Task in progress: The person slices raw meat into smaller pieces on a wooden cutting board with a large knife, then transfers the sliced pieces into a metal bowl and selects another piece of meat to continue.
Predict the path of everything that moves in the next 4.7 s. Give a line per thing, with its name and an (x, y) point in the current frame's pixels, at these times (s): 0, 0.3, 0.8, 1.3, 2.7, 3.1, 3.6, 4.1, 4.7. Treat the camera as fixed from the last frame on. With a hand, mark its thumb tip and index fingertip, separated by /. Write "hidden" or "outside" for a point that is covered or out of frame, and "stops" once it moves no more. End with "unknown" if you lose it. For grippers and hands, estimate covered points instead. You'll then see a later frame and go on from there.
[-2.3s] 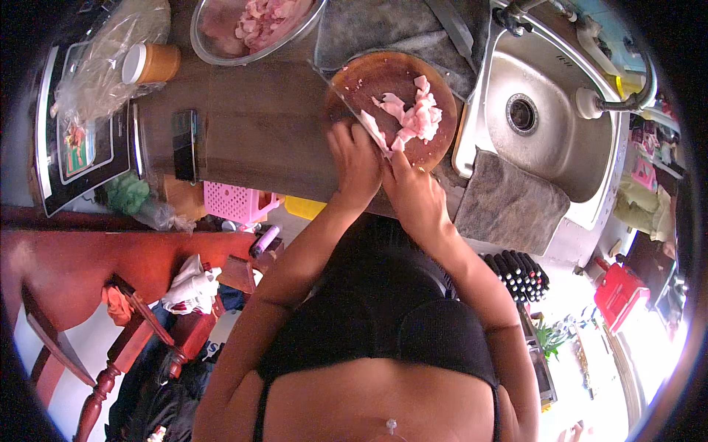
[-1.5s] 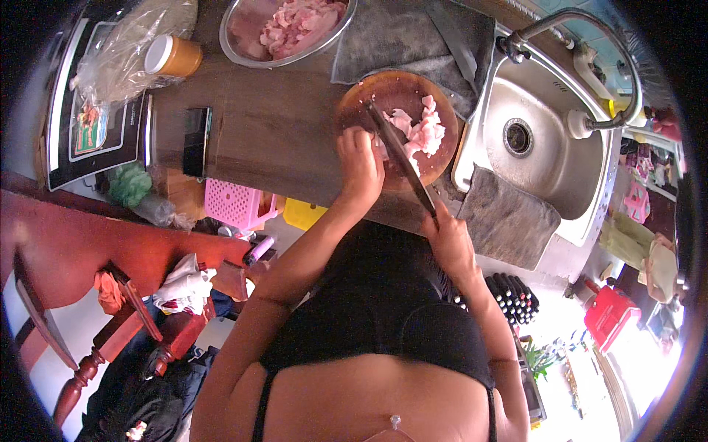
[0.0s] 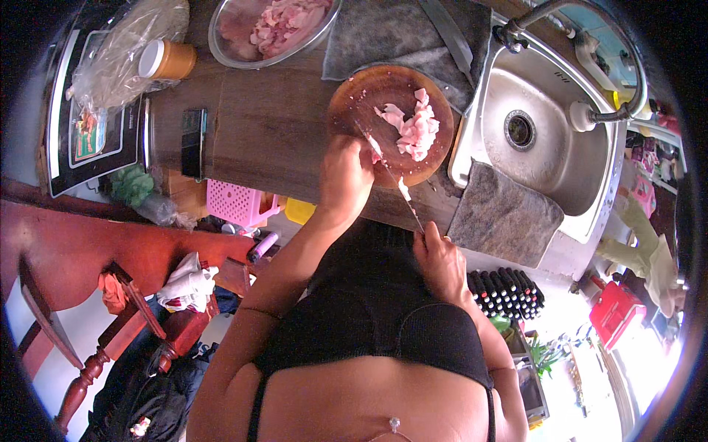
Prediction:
large kitchen knife with wooden handle: (398, 186) (399, 188) (397, 178) (395, 172) (355, 133) (368, 146) (385, 157) (427, 158) (393, 168)
right hand: (416, 234)/(427, 235) (415, 237)/(427, 238) (426, 227)/(434, 224) (421, 218)/(430, 211) (395, 180)/(398, 165) (401, 190)/(404, 174) (412, 197)/(414, 173) (440, 205)/(445, 196) (415, 208)/(424, 198)

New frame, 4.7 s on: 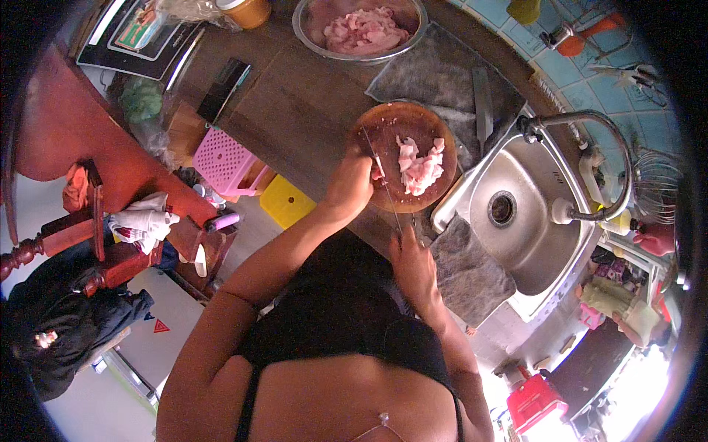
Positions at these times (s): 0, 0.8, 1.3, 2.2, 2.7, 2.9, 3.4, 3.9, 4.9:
large kitchen knife with wooden handle: (387, 193) (385, 189) (388, 182) (375, 172) (373, 165) (392, 202) (414, 199) (391, 212) (388, 197)
right hand: (393, 234)/(402, 229) (394, 228)/(403, 221) (397, 219)/(403, 211) (388, 215)/(396, 208) (390, 215)/(398, 209) (401, 241)/(410, 233) (416, 236)/(419, 228) (397, 250)/(406, 250) (400, 234)/(406, 222)

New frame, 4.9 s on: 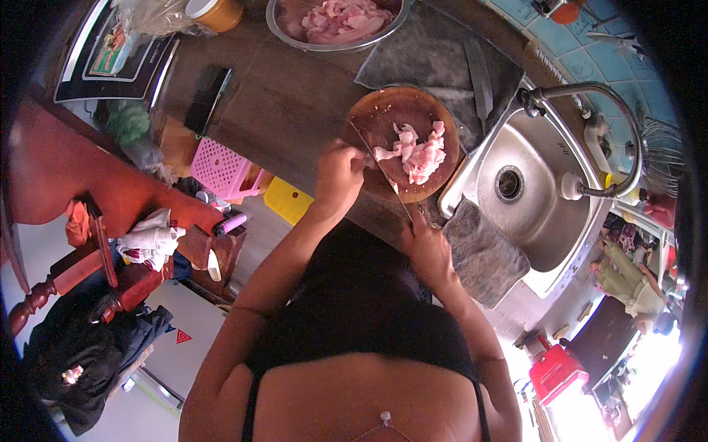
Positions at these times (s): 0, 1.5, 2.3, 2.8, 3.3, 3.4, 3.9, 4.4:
large kitchen knife with wooden handle: (392, 186) (359, 141) (384, 188) (372, 170) (381, 177) (361, 149) (366, 150) (426, 172)
piece of raw pink meat: (368, 161) (369, 156) (363, 160) (365, 161) (364, 158) (363, 155) (360, 145) (367, 147)
left hand: (359, 161)/(362, 157) (365, 164)/(365, 159) (363, 162)/(361, 153) (364, 162)/(364, 154) (364, 164)/(363, 158) (363, 158)/(363, 150) (364, 150)/(362, 146) (364, 146)/(363, 143)
right hand: (408, 223)/(413, 209) (379, 184)/(387, 170) (395, 227)/(406, 224) (388, 214)/(397, 208) (392, 212)/(399, 202) (379, 189)/(387, 177) (379, 186)/(389, 174) (435, 198)/(426, 206)

